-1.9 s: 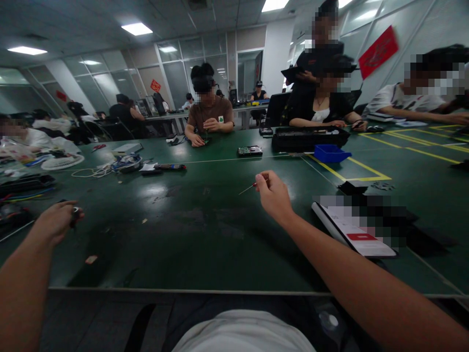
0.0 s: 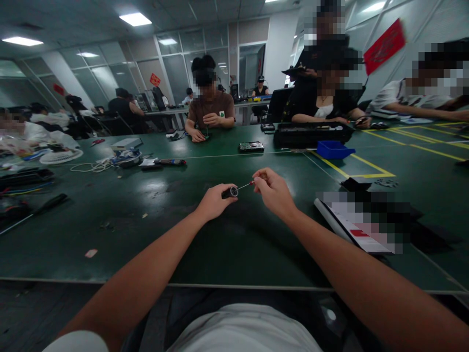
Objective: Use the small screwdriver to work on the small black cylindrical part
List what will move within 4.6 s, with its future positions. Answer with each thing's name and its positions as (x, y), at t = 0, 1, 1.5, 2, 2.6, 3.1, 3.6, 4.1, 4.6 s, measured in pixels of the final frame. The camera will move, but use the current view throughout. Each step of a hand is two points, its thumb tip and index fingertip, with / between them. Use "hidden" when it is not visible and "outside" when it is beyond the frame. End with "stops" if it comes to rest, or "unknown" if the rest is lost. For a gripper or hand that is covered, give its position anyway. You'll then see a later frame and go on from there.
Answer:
small red-handled screwdriver: (251, 183) (255, 181) (253, 182) (258, 178) stops
small black cylindrical part: (230, 193) (233, 192) (232, 190) (233, 193) (232, 191) (226, 185) (224, 185) (221, 186) (189, 177)
left hand: (236, 199)/(237, 189) (239, 199)/(241, 187) (238, 198)/(240, 186) (238, 200)/(240, 188) (238, 198)/(239, 184) (235, 188)/(233, 182) (242, 203)/(243, 201) (233, 186)/(232, 189) (193, 168)/(196, 168)
right hand: (254, 176)/(253, 180) (260, 171)/(257, 175) (258, 172)/(255, 177) (265, 168)/(262, 173) stops

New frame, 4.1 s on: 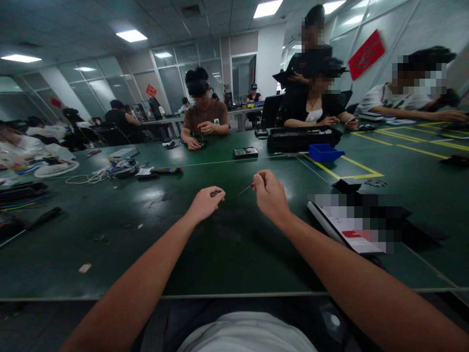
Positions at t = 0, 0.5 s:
small black cylindrical part: (215, 194) (183, 187)
left hand: (226, 193)/(226, 197) (187, 178)/(189, 178)

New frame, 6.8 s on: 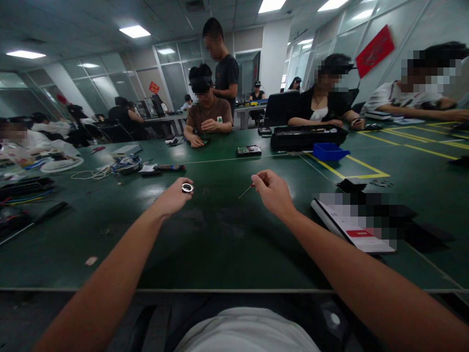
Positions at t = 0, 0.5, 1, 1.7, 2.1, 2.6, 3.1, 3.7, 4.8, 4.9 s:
small black cylindrical part: (187, 188) (231, 196) stops
left hand: (191, 197)/(193, 183) (235, 205)/(239, 189) stops
right hand: (252, 176)/(254, 182) (259, 172)/(257, 177) (255, 175)/(253, 179) (251, 175)/(255, 183) (254, 176)/(251, 185) (262, 172)/(259, 179) (255, 174)/(253, 180) (256, 175)/(253, 179) (258, 174)/(255, 180) (260, 173)/(258, 178)

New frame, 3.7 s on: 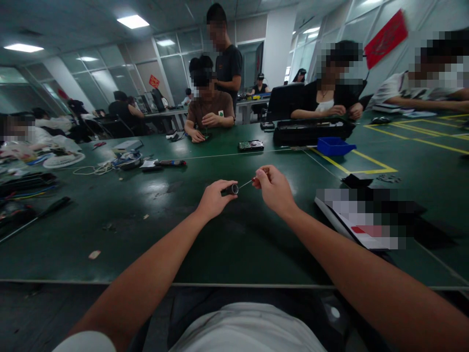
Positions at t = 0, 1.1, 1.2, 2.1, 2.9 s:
small red-handled screwdriver: (252, 180) (254, 179) (257, 177) (262, 171) (262, 171)
left hand: (235, 196)/(238, 183) (236, 197)/(238, 183) (236, 197)/(238, 184) (238, 192)/(237, 182) (243, 196)/(244, 196)
right hand: (258, 169)/(256, 174) (260, 169)/(257, 174) (263, 167)/(261, 173) (273, 162)/(269, 166) (272, 162)/(268, 166)

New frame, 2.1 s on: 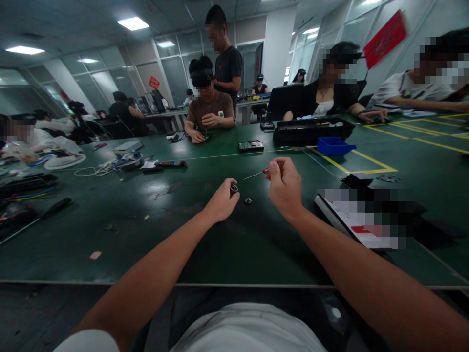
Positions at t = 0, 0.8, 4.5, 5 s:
left hand: (239, 193)/(237, 183) (244, 196)/(244, 196) unknown

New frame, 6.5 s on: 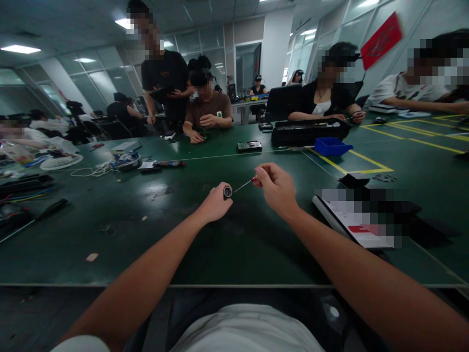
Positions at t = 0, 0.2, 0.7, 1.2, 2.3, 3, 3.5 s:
right hand: (257, 168)/(255, 173) (253, 172)/(250, 175) (247, 175)/(248, 180) (251, 173)/(249, 181) (259, 168)/(257, 175) (254, 171)/(251, 177) (253, 172)/(250, 177)

